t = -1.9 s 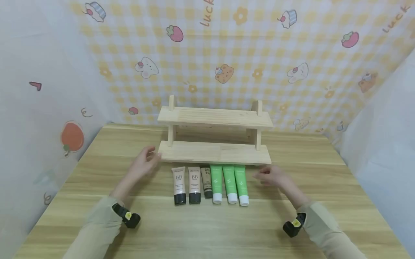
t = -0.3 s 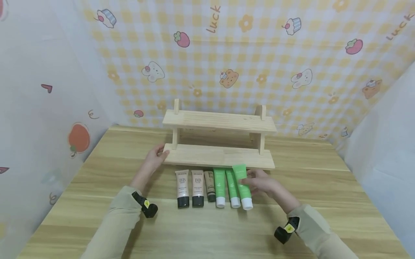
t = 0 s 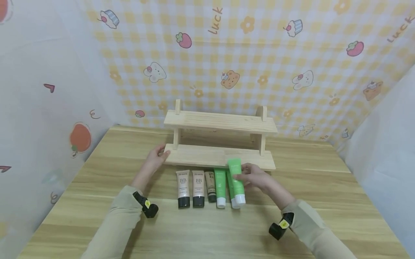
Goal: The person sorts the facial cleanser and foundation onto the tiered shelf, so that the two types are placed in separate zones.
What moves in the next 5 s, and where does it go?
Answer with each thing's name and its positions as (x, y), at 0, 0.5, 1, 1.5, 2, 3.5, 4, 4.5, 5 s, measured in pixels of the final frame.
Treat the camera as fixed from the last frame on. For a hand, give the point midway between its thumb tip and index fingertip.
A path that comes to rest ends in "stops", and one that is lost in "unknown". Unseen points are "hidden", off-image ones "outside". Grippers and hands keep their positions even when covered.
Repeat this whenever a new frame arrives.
green facial cleanser tube: (237, 181) (220, 168) (213, 158) (207, 147) (203, 128) (190, 102) stops
right hand: (233, 173) (217, 162) (209, 155) (203, 145) (198, 125) (188, 99) (195, 112) (206, 121) (213, 137)

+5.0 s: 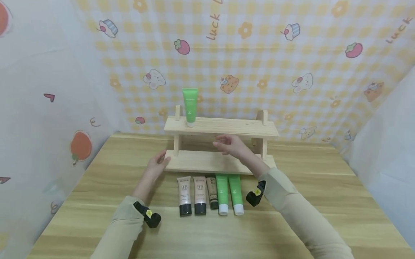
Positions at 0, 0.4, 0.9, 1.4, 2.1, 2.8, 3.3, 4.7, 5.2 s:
green facial cleanser tube: (236, 194) (236, 194) (236, 194) (235, 194) (240, 197) (239, 192) (238, 187) (233, 157) (232, 141)
right hand: (213, 141) (215, 158) (228, 179) (232, 188) (234, 191) (232, 184) (231, 179) (229, 152) (229, 137)

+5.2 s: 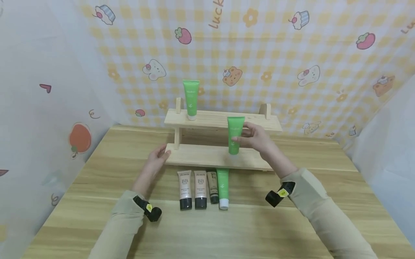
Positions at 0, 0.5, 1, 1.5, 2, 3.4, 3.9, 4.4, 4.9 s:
green facial cleanser tube: (235, 136) (235, 117) (232, 107) (228, 103) stops
right hand: (231, 132) (231, 112) (229, 101) (225, 98) (225, 96) (225, 125) (222, 145) (222, 164) (223, 182)

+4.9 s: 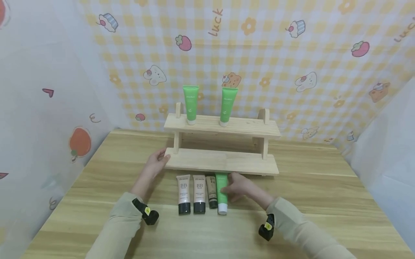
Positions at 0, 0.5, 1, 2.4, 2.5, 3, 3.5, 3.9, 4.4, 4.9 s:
green facial cleanser tube: (222, 194) (220, 195) (231, 201) (261, 131) (262, 127) (262, 113) (259, 111) stops
right hand: (222, 186) (217, 191) (228, 197) (259, 129) (260, 125) (262, 110) (257, 109) (257, 111) (263, 118) (257, 133)

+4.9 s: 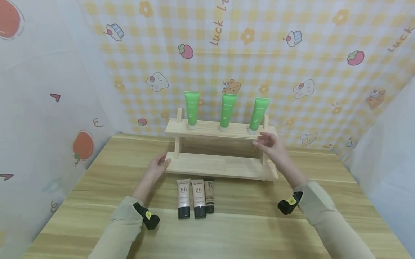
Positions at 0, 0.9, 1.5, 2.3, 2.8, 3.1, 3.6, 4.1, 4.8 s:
small brown foundation tube: (209, 196) (209, 196) (209, 195) (211, 197) (207, 188) (199, 174) (194, 160) (191, 153) (191, 152)
right hand: (256, 138) (216, 172) (208, 190) (209, 193) (205, 185) (197, 172) (191, 159) (187, 153) (190, 154)

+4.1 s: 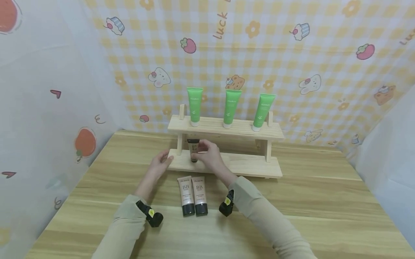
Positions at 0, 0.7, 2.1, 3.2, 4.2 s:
beige BB cream tube with black cap: (200, 196) (200, 196) (199, 195) (205, 194) (225, 164)
right hand: (190, 150) (193, 152) (197, 190) (203, 192) (220, 165)

